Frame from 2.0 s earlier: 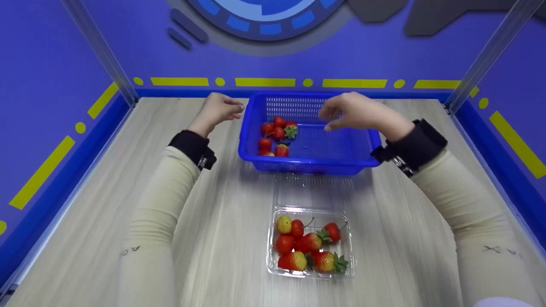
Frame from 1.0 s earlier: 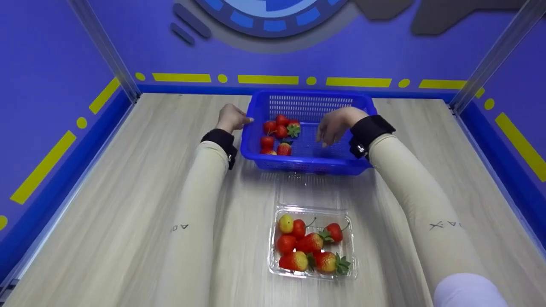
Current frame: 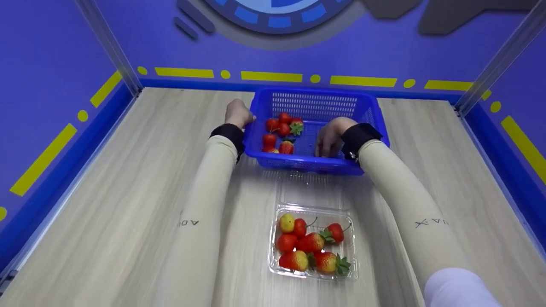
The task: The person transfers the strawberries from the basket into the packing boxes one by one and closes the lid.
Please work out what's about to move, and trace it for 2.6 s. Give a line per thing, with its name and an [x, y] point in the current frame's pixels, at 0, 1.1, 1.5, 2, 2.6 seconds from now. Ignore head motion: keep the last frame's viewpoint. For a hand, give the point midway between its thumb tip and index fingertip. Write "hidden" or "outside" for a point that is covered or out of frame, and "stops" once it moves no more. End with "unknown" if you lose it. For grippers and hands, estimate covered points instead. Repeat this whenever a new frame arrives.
left hand: [254, 120] [253, 115] [253, 116] [252, 121] [255, 103]
right hand: [325, 162] [325, 164] [326, 161] [330, 136] [332, 130]

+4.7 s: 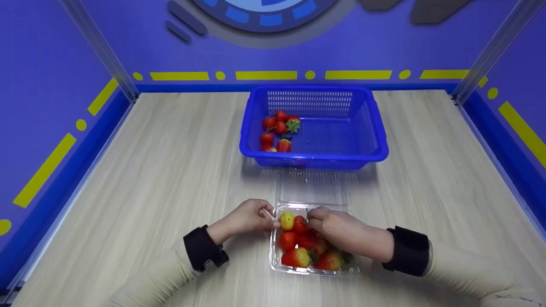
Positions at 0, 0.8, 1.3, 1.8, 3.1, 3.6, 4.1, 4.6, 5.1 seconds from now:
left hand: [280, 226] [280, 226] [276, 220] [253, 172] [252, 124] stops
right hand: [318, 229] [318, 231] [329, 213] [331, 183] [307, 142] [300, 154] [300, 159] [301, 160] [306, 148]

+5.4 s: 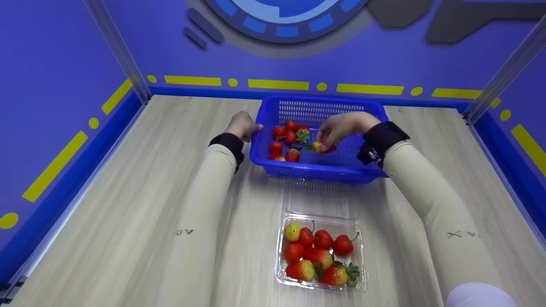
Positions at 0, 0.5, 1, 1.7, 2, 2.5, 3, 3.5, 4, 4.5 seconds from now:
red and yellow strawberry: [322, 147] [325, 142] [341, 166] [332, 239] [331, 238] [331, 240] stops
left hand: [262, 133] [262, 128] [277, 146] [280, 225] [284, 242] stops
right hand: [323, 151] [327, 148] [342, 171] [336, 243] [337, 243] [334, 245] [335, 247] [337, 248] [339, 247] [345, 247]

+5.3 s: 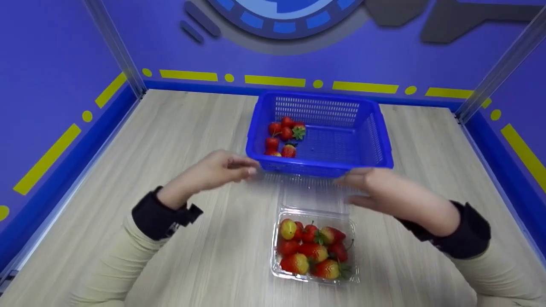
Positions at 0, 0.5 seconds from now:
left hand: [259, 173] [254, 106]
right hand: [341, 198] [335, 132]

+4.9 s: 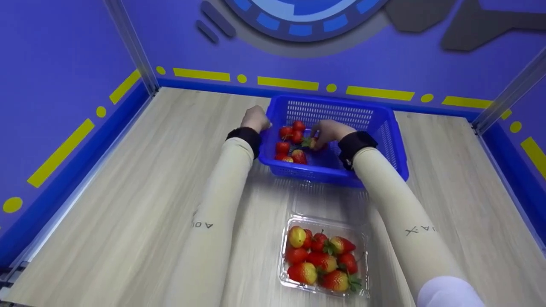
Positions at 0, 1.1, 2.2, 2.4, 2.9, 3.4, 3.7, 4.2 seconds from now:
large leafy strawberry: [316, 143] [357, 141] [335, 242] [335, 241] [331, 240] [331, 241] [333, 240] [336, 240]
left hand: [269, 127] [298, 148] [288, 241] [288, 241] [289, 240] [290, 242] [282, 227] [271, 119]
right hand: [316, 148] [356, 147] [333, 245] [333, 244] [333, 245] [333, 246] [338, 239] [331, 135]

